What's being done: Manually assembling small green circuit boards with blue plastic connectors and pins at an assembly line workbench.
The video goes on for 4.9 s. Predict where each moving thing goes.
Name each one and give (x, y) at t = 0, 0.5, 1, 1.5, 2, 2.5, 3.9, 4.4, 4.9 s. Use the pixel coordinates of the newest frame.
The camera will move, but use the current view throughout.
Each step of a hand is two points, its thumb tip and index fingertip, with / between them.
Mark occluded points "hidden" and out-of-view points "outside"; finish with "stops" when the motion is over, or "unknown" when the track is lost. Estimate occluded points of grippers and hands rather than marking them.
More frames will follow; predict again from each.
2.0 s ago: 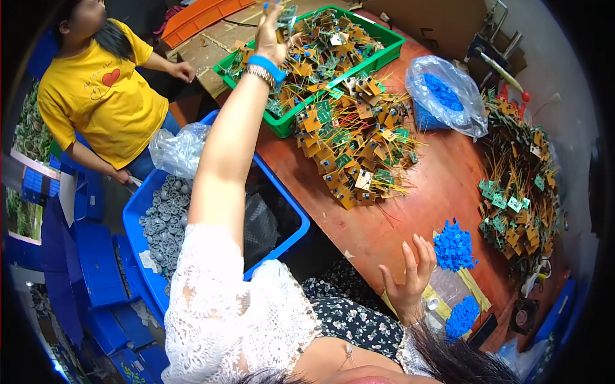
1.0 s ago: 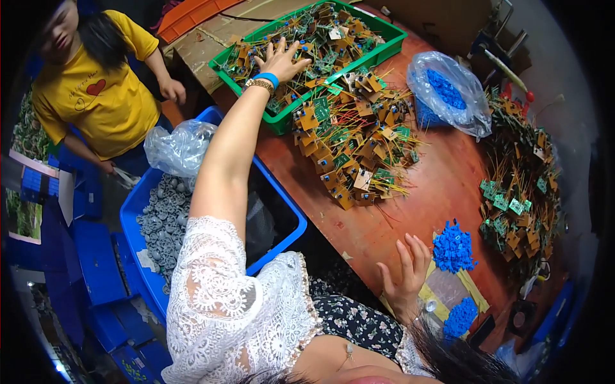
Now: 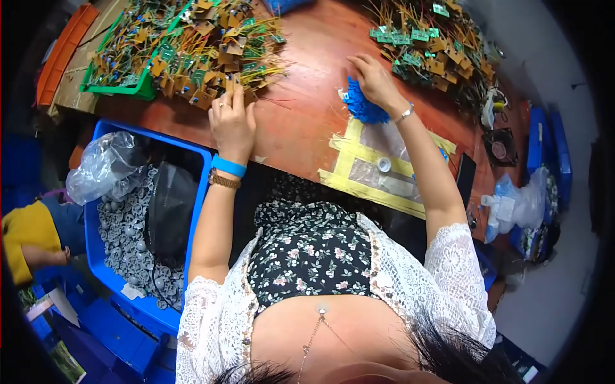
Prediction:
wired green and tan circuit board: hidden (264, 104) (295, 132) (297, 133) (298, 135) (293, 139) (342, 166) stops
wired green and tan circuit board: hidden hidden hidden hidden hidden hidden hidden (238, 69) (278, 134)
small blue plastic cap: hidden hidden hidden (320, 114) (319, 115) hidden (344, 145) stops
left hand: (252, 104)/(242, 87) (262, 111)/(262, 100) (294, 158)/(298, 148) (297, 162)/(300, 152) (299, 163)/(301, 151) (300, 164)/(301, 150) (252, 92)/(250, 78) (237, 94)/(240, 71) (286, 160)/(283, 138)
right hand: (357, 69)/(354, 62) (337, 101)/(333, 94) (317, 116)/(319, 111) (329, 116)/(331, 112) (324, 119)/(328, 115) (300, 130)/(310, 128) (343, 95)/(339, 89) (315, 107)/(314, 103) (322, 114)/(324, 111)

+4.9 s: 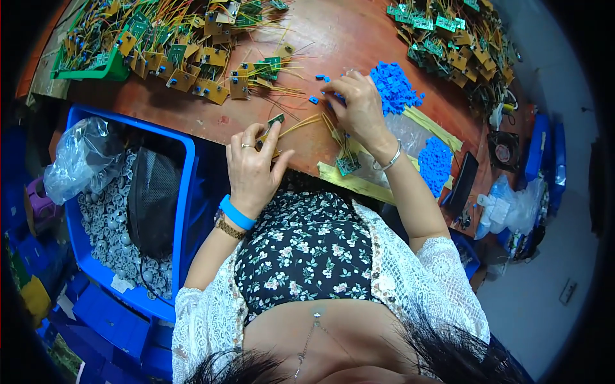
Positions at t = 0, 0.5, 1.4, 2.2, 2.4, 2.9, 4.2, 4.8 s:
wired green and tan circuit board: (275, 121) (260, 121) (280, 136) (275, 136) (276, 134) (318, 164) stops
small blue plastic cap: (313, 100) (312, 118) (288, 127) (275, 131) (277, 133) (322, 133) stops
small blue plastic cap: hidden hidden hidden hidden hidden hidden (303, 83) (294, 91)
left hand: (282, 148)/(280, 123) (257, 142)/(263, 125) (282, 165)/(286, 140) (284, 166)/(287, 143) (282, 164)/(286, 142) (280, 123)/(275, 93) (277, 136)/(278, 116) (278, 142)/(276, 115)
right hand: (327, 96)/(329, 93) (319, 120)/(319, 117) (294, 128)/(302, 125) (287, 133)/(292, 129) (288, 132)/(292, 129) (330, 81)/(331, 77) (313, 84)/(313, 81) (315, 92)/(315, 87)

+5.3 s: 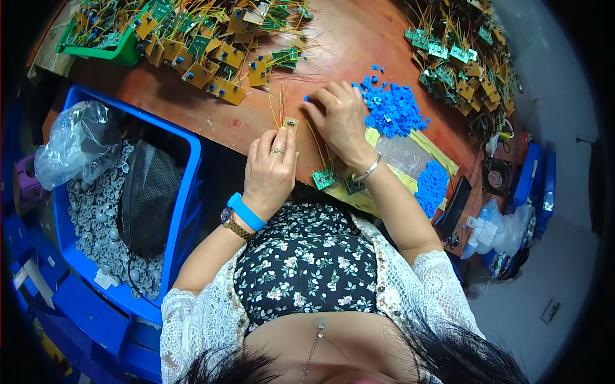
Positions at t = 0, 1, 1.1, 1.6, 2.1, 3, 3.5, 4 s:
wired green and tan circuit board: (290, 126) (298, 131) (302, 136) (297, 162) stops
wired green and tan circuit board: hidden hidden hidden hidden (291, 111) (289, 109) (288, 107) (298, 149)
small blue plastic cap: (307, 98) hidden hidden (313, 140) stops
small blue plastic cap: hidden hidden hidden hidden (326, 98) hidden hidden (316, 122)
left hand: (297, 155)/(292, 130) (301, 157)/(298, 134) (305, 161)/(303, 136) (267, 77)/(268, 57) (284, 140)/(290, 121) (289, 142)/(293, 119) (285, 137)/(291, 116) (281, 95)/(286, 68)
right hand: (310, 103)/(315, 99) (303, 126)/(311, 124) (310, 129)/(317, 127) (333, 99)/(336, 95) (331, 101)/(335, 98) (292, 105)/(300, 101) (293, 105)/(302, 103) (349, 82)/(351, 80)

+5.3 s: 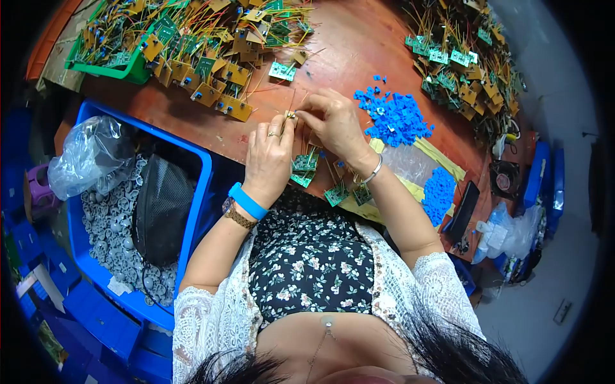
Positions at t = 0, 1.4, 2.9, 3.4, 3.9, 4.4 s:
wired green and tan circuit board: (289, 116) (282, 116) (293, 156) stops
wired green and tan circuit board: (283, 71) (283, 71) (285, 72) (283, 93) (291, 103) (289, 103)
small blue plastic cap: (296, 113) hidden (303, 131) stops
left hand: (286, 144)/(290, 119) (288, 140)/(288, 117) (286, 83)/(283, 65) (282, 106)/(280, 96) (291, 129)/(291, 117) (291, 130)/(290, 110)
right hand: (303, 111)/(309, 108) (294, 113)/(300, 107) (343, 102)/(344, 97) (327, 109)/(329, 103) (334, 86)/(336, 84) (327, 98)/(330, 94)

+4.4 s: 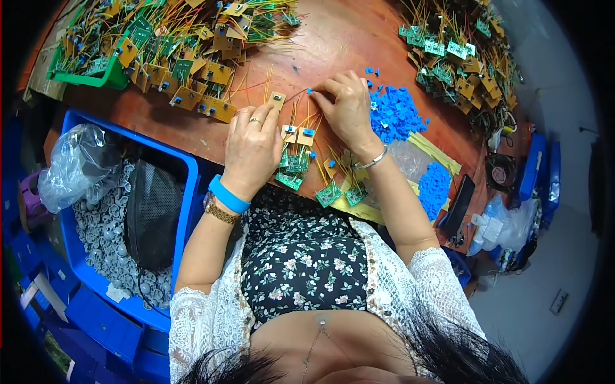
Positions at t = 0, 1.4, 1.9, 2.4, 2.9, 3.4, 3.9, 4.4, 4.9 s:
wired green and tan circuit board: (276, 101) (276, 101) (276, 143) stops
wired green and tan circuit board: hidden (220, 109) (223, 108) (270, 95) (268, 96) (271, 95) (292, 171) stops
wired green and tan circuit board: hidden hidden hidden (224, 115) (224, 115) (224, 115) (226, 115) (264, 96) (277, 100)
small blue plastic cap: (309, 91) hidden (287, 115) stops
small blue plastic cap: hidden hidden (331, 91) (319, 87) (317, 107) (315, 128) (313, 150) stops
left hand: (279, 129)/(277, 108) (281, 127)/(281, 106) (226, 113)/(212, 100) (272, 123)/(273, 112) (270, 124)/(273, 116) (267, 119)/(275, 106) (238, 124)/(225, 103) (254, 118)/(256, 107) (272, 120)/(280, 97)
right hand: (316, 93)/(320, 89) (284, 98)/(291, 97) (335, 93)/(336, 86) (320, 87)/(326, 85) (273, 90)/(278, 87) (278, 89)/(283, 87) (368, 69)/(370, 67) (303, 84)/(304, 77) (298, 81)/(303, 78)

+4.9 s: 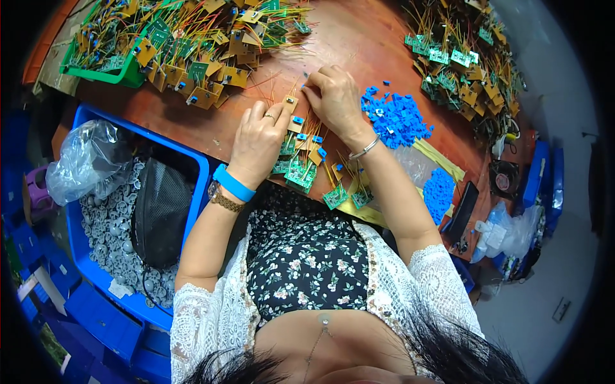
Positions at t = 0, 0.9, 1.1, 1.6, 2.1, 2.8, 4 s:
wired green and tan circuit board: (288, 105) (290, 99) (282, 117) (275, 147) stops
wired green and tan circuit board: hidden hidden (233, 77) (250, 91) (268, 106) (266, 91) (271, 99)
small blue plastic cap: (303, 87) (290, 104) (287, 109) (275, 118) stops
small blue plastic cap: hidden hidden hidden hidden (370, 75) (309, 82) (309, 82)
left hand: (283, 124)/(291, 102) (288, 120)/(289, 109) (267, 141)/(282, 119) (233, 83)/(243, 63) (266, 117)/(279, 94) (256, 114)/(264, 84) (264, 122)/(268, 102)
right hand: (308, 88)/(313, 85) (297, 95)/(302, 92) (322, 95)/(322, 89) (345, 78)/(345, 73) (371, 74)/(372, 70) (327, 79)/(326, 76) (310, 85)/(311, 81)

